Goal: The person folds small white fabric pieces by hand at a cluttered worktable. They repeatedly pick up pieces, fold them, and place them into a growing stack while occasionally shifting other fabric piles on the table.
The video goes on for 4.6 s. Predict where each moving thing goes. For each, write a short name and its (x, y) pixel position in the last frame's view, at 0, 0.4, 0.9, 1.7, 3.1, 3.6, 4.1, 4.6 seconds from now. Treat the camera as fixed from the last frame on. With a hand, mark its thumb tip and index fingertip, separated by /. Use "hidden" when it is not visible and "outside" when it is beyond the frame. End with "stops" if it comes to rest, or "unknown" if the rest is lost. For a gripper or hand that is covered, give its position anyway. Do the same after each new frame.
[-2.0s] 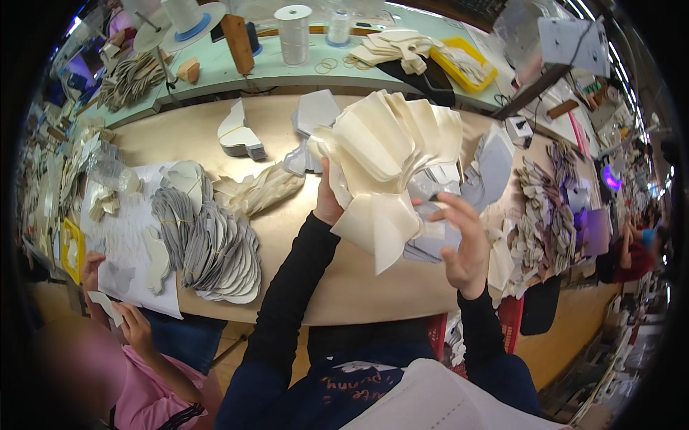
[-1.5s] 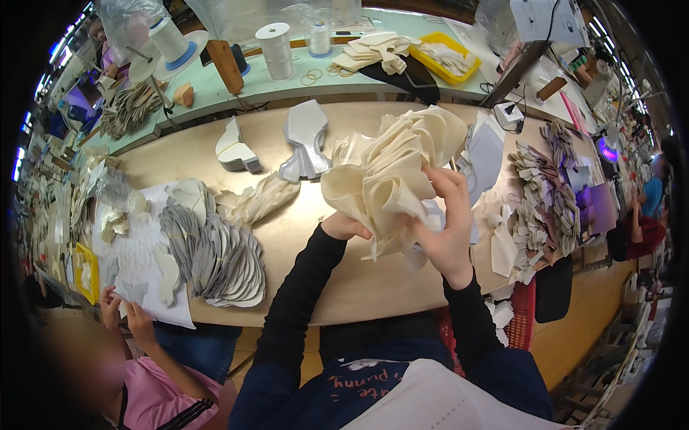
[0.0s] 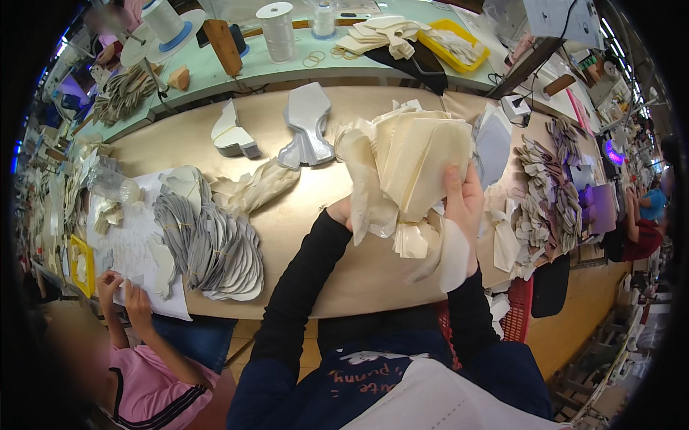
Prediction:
stack of cream fabric pieces: (428, 163) (477, 150) (482, 186) (554, 226) (358, 273) (319, 226) stops
fanned bundle of cream fabric pieces: (371, 193) (401, 166) (405, 181) (375, 104) hidden hidden hidden hidden
grey fabric piece with white patch: (436, 219) (436, 219) (436, 219) (436, 219) (436, 219) (437, 213) (437, 216) (437, 248)
left hand: (347, 160)/(394, 156) (361, 145)/(413, 147) (423, 200)/(429, 186) (375, 104)/(381, 112) (321, 251)/(320, 238) (283, 227)/(269, 212) (274, 228)/(269, 223) (310, 235)/(305, 229)
right hand: (436, 169)/(438, 149) (457, 169)/(470, 154) (457, 208)/(485, 186) (556, 240)/(565, 227) (331, 236)/(340, 224) (433, 223)/(450, 198) (438, 224)/(454, 204) (439, 252)/(446, 231)

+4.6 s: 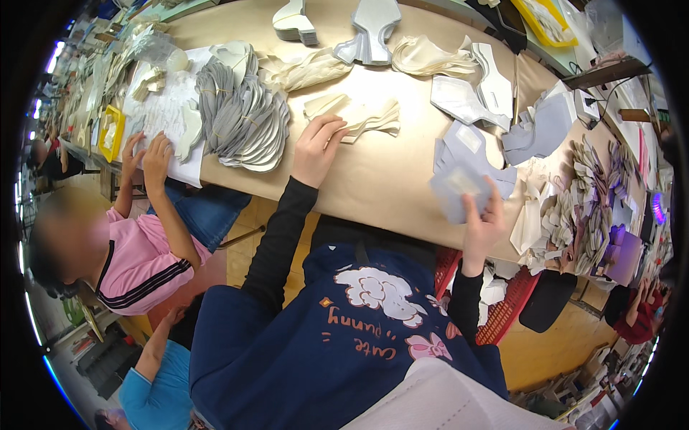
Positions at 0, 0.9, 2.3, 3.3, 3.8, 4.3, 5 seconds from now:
grey fabric piece with white patch: (463, 190) (417, 202) stops
thin off-white fabric piece: hidden (359, 121) (417, 213) (414, 223) (410, 208) stops
left hand: (342, 129)/(339, 121) (361, 125)/(351, 124) (402, 208)/(408, 197) (393, 209)/(399, 193) (372, 185)/(377, 177) (375, 189)/(381, 182) (384, 204)/(388, 186)
right hand: (463, 195)/(478, 178) (374, 146)/(372, 133) (416, 204)/(411, 173) (409, 221)/(405, 206) (401, 205)/(396, 193) (401, 204)/(397, 192) (409, 209)/(406, 198)

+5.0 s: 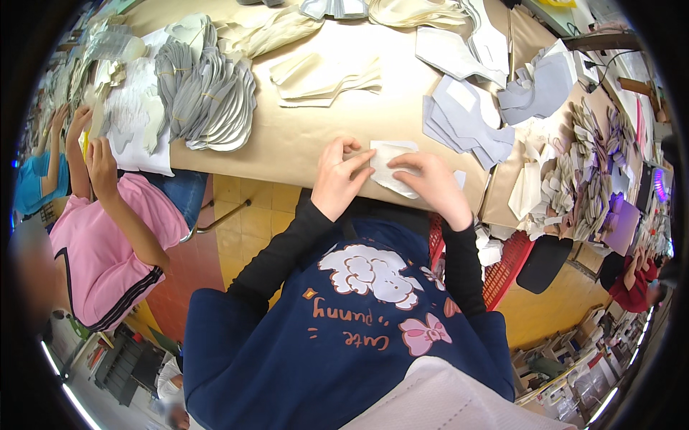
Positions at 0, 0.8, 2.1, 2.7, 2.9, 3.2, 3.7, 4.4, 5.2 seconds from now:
left hand: (370, 171)/(373, 151) (411, 186)/(419, 168) (443, 178)/(445, 171) (446, 173)/(436, 173) (446, 174)/(436, 172) (445, 174)/(437, 172) (409, 177)/(418, 162) (396, 190)/(409, 158) (374, 172)/(381, 133)
right hand: (398, 174)/(394, 162) (432, 177)/(428, 166) (453, 184)/(465, 167) (453, 184)/(461, 171) (452, 184)/(461, 172) (452, 183)/(460, 174) (430, 199)/(450, 172) (421, 201)/(441, 171) (376, 203)/(395, 159)

